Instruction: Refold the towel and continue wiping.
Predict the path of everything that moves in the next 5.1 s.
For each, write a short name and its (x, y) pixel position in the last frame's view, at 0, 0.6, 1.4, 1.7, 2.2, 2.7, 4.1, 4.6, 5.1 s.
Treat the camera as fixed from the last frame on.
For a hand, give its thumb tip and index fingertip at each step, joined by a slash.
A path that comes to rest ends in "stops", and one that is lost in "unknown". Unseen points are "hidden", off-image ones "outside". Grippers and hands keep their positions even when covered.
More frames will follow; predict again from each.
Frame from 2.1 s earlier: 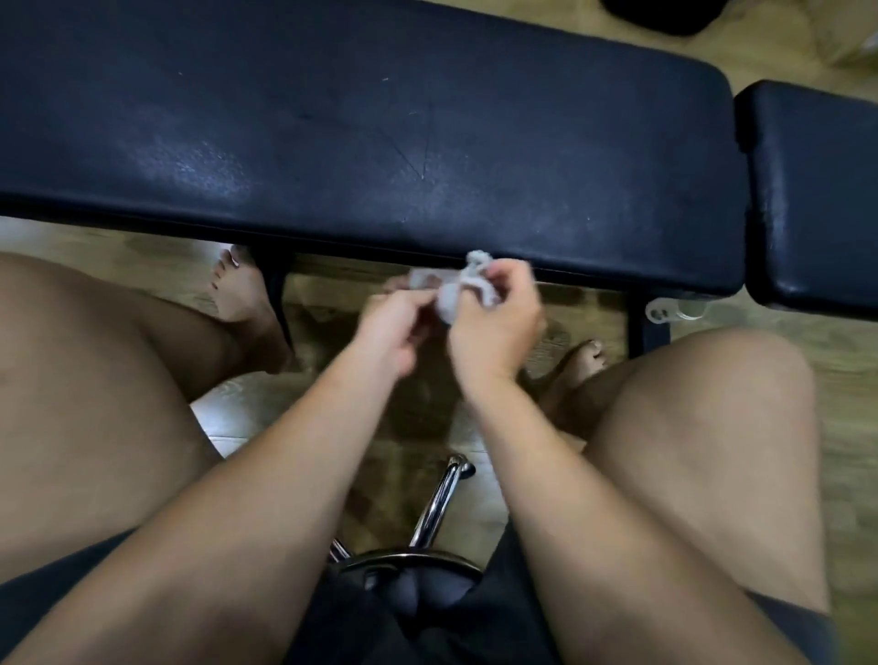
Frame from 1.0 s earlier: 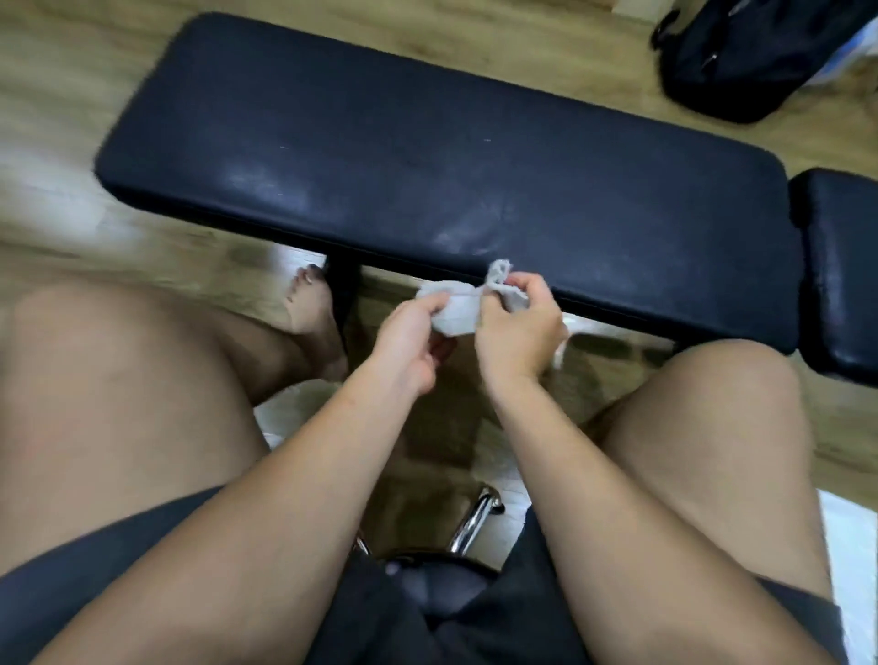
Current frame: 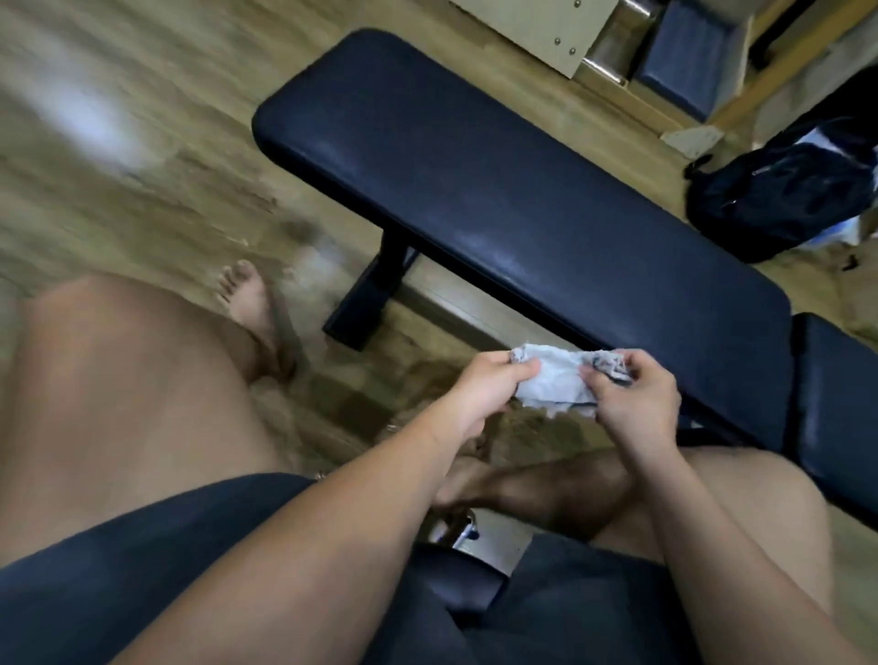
small light gray towel: (562, 378) (391, 231) (310, 165) (344, 196) (268, 58) (291, 152) (331, 52) (350, 20) (566, 140)
left hand: (532, 358)/(536, 359) (385, 245)/(390, 244) (327, 207)/(334, 204) (348, 226)/(342, 212) (240, 55)/(241, 86) (291, 156)/(283, 143) unknown
right hand: (582, 356)/(596, 359) (402, 226)/(396, 216) (320, 151)/(322, 149) (341, 173)/(340, 169) (292, 37)/(310, 42) (298, 100)/(281, 128) (357, 41)/(335, 54) (375, 34)/(348, 36) (556, 129)/(539, 144)

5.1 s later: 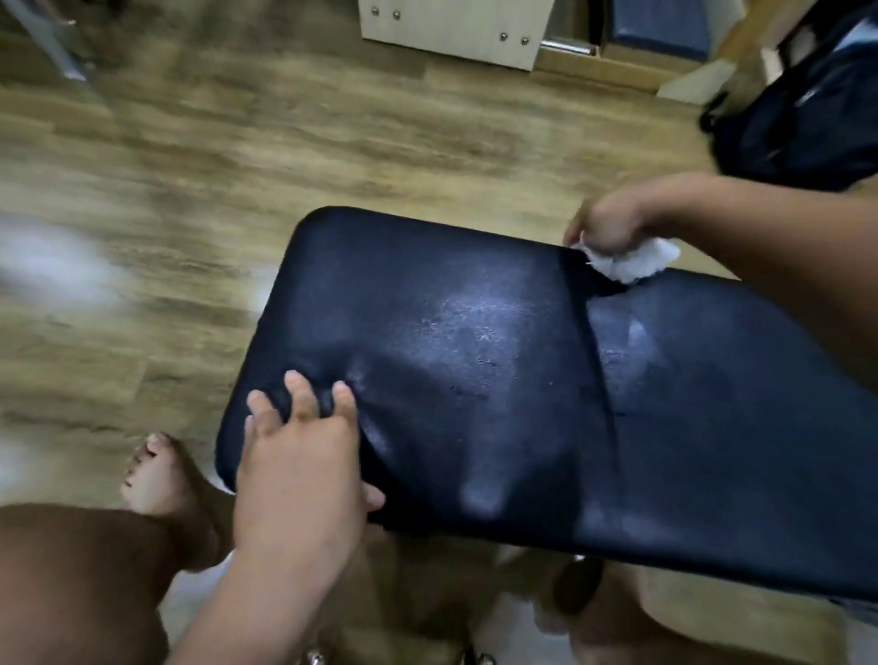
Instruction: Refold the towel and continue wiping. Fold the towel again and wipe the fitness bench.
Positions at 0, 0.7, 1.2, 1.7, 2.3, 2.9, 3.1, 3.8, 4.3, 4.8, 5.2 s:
small light gray towel: (630, 259) (700, 303) outside (832, 371) (742, 440) outside outside outside outside outside outside
left hand: (383, 480)/(340, 366) (568, 515)/(507, 360) (563, 520)/(503, 361) (567, 509)/(504, 358) (589, 590)/(577, 482) (756, 650)/(727, 547) outside/(772, 633) outside outside outside outside
right hand: (611, 251)/(587, 267) (730, 306)/(704, 300) outside (792, 414)/(784, 384) (769, 505)/(755, 445) outside outside/(793, 637) outside outside outside outside

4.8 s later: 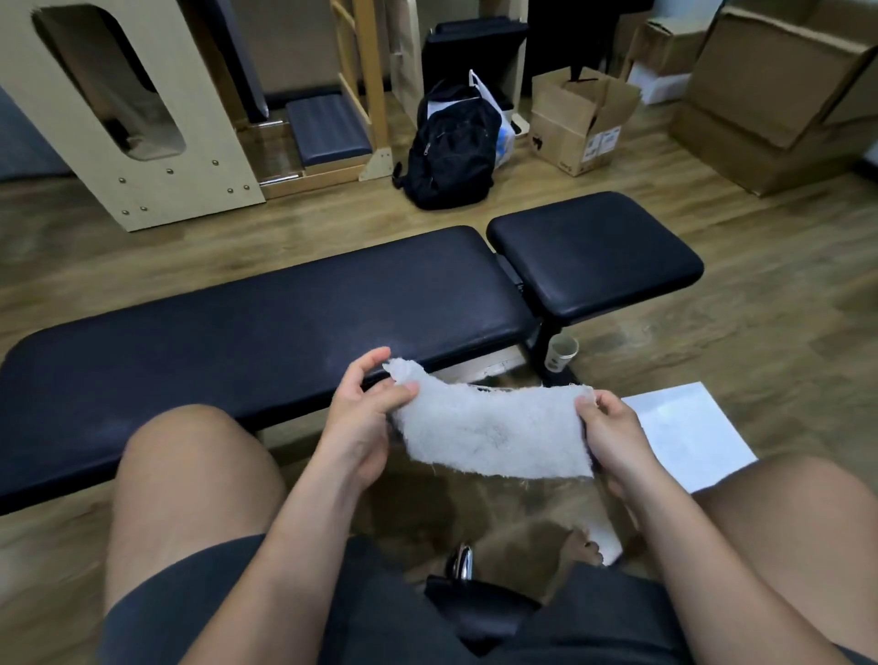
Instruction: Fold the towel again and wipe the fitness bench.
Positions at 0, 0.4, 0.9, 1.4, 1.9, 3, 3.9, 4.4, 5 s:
small light gray towel: (494, 428) (469, 450) (528, 423) (524, 419) (514, 396) (537, 361) (531, 344) (518, 341) (527, 364)
left hand: (418, 392)/(397, 352) (538, 418)/(551, 370) (477, 351)/(531, 382) (508, 374)/(519, 371) (501, 353)/(510, 372) (502, 339)/(505, 327) (510, 346)/(490, 293) (496, 339)/(480, 286) (501, 359)/(475, 318)
right hand: (581, 404)/(573, 414) (499, 459)/(482, 413) (531, 366)/(522, 338) (542, 398)/(530, 391) (552, 404)/(546, 382) (571, 371)/(589, 367) (579, 364)/(595, 370) (564, 348)/(577, 354) (581, 340)/(594, 338)

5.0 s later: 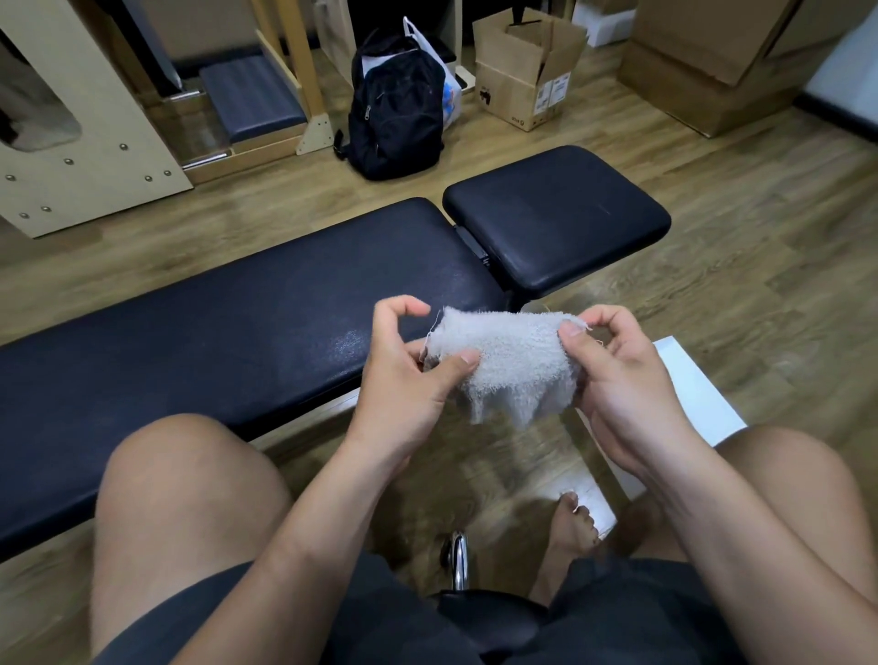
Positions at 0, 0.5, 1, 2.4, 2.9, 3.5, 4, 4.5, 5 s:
small light gray towel: (505, 359) (462, 379) (371, 358) (311, 224) (284, 240) (269, 242) (165, 272) outside (205, 267)
left hand: (475, 357)/(440, 313) (438, 383)/(444, 374) (354, 365)/(347, 338) (264, 334)/(237, 319) (263, 333)/(237, 316) (265, 333)/(239, 315) (253, 328)/(226, 306) (266, 337)/(238, 316) (260, 332)/(237, 311)
right hand: (561, 325)/(577, 323) (474, 402)/(471, 382) (377, 350)/(393, 349) (320, 221)/(320, 228) (300, 230)/(304, 239) (257, 242)/(260, 255) (169, 273)/(175, 283) outside (210, 264)/(209, 276)

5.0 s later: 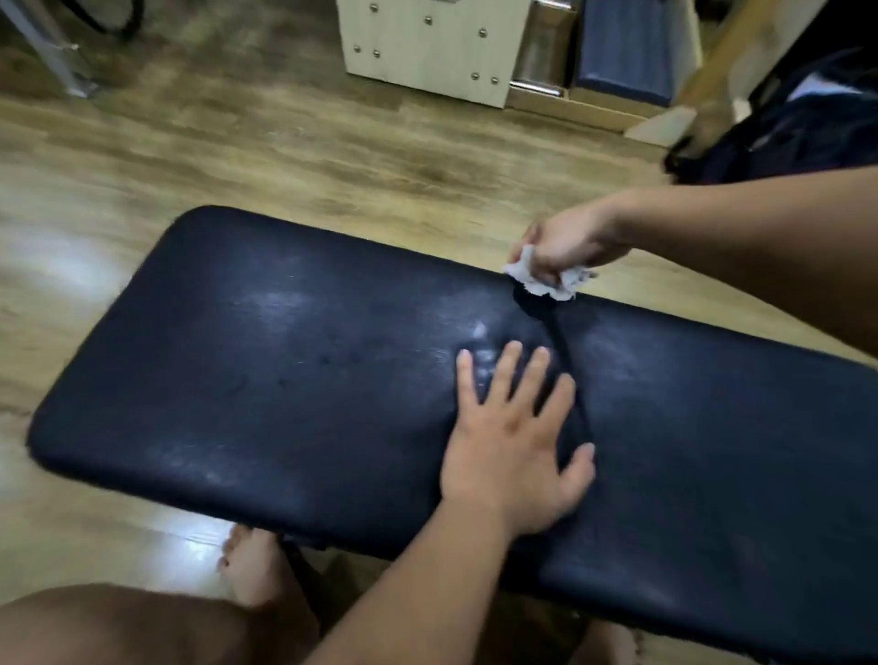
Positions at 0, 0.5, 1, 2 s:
small light gray towel: (546, 278) outside outside hidden
right hand: (556, 279)/(541, 292) outside outside unknown

